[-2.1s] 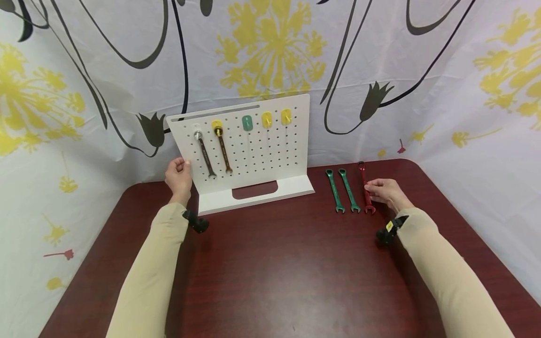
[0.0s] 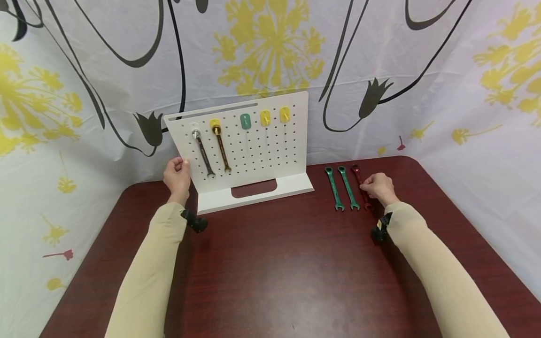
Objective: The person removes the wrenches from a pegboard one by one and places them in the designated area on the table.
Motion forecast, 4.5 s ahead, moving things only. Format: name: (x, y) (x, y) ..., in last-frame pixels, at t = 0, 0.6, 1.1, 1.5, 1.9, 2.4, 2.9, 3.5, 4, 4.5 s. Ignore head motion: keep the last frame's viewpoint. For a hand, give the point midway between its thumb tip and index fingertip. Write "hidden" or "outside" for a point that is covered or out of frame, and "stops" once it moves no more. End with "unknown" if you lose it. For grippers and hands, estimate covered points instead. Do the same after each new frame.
right hand: (368, 188) (368, 188) (368, 185) (370, 174) (351, 166) (315, 160) (275, 159) (244, 157) (232, 154) (228, 153)

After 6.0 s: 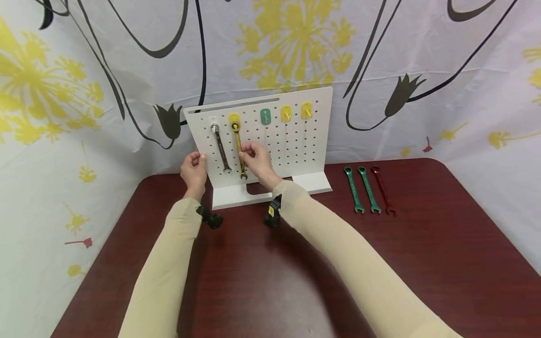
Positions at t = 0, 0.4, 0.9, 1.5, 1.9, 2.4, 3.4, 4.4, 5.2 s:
gold wrench: (239, 151) (242, 154) (244, 154) (244, 158) (244, 155) (258, 158) (316, 163) (386, 176) (401, 186)
right hand: (244, 152) (246, 154) (248, 156) (248, 158) (248, 155) (262, 158) (321, 164) (391, 175) (405, 184)

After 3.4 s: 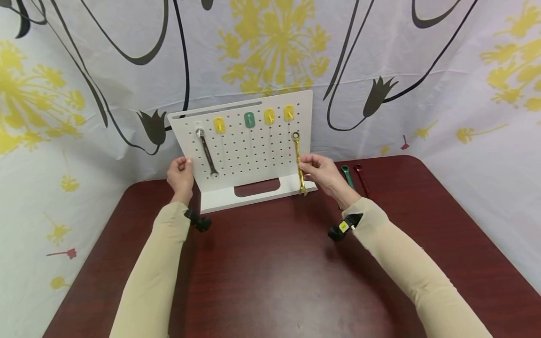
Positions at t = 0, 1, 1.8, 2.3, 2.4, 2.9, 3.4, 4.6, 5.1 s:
gold wrench: (299, 163) (366, 173) (380, 182) (379, 184) stops
right hand: (304, 164) (370, 172) (385, 180) (384, 182) (384, 182) (383, 184) (384, 185) (389, 176) (356, 161)

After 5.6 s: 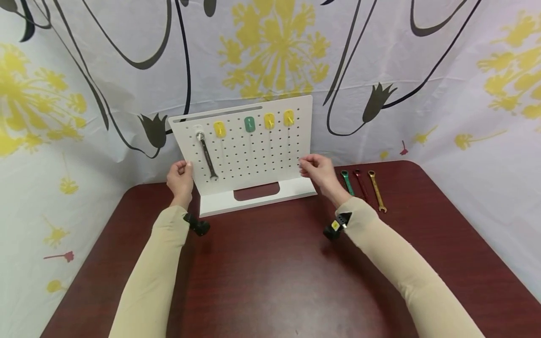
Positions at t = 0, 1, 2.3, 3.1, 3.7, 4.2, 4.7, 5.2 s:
silver wrench: (207, 156) (207, 156) (207, 157) (204, 160) (207, 164) (208, 168) (206, 169) (213, 167)
right hand: (305, 161) (233, 161) (213, 159) (209, 159) (211, 164) (212, 168) (211, 167) (217, 167)

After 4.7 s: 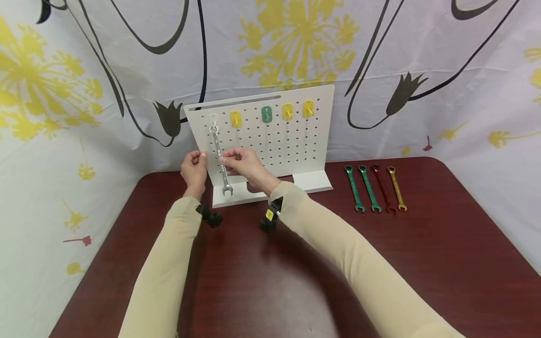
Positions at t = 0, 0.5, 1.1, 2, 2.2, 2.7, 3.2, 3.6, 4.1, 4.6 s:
silver wrench: (221, 161) (227, 159) (250, 163) (274, 167) (280, 166) (296, 167) (312, 168) (325, 169) (341, 169) (355, 170)
right hand: (226, 159) (232, 159) (256, 163) (280, 166) (286, 166) (302, 166) (318, 167) (331, 168) (349, 169) (363, 170)

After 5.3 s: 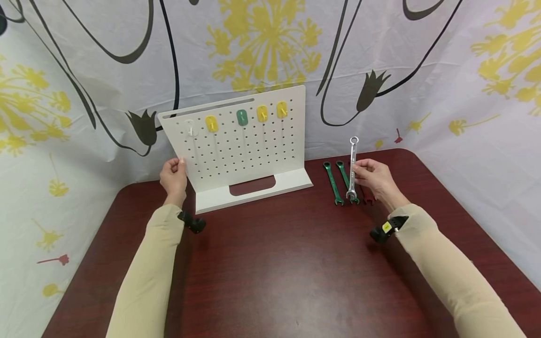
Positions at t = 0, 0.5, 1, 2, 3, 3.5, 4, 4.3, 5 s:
silver wrench: (353, 168) (366, 167) (379, 170) (390, 174) (389, 176) stops
right hand: (358, 166) (372, 165) (385, 167) (394, 170) (393, 174) stops

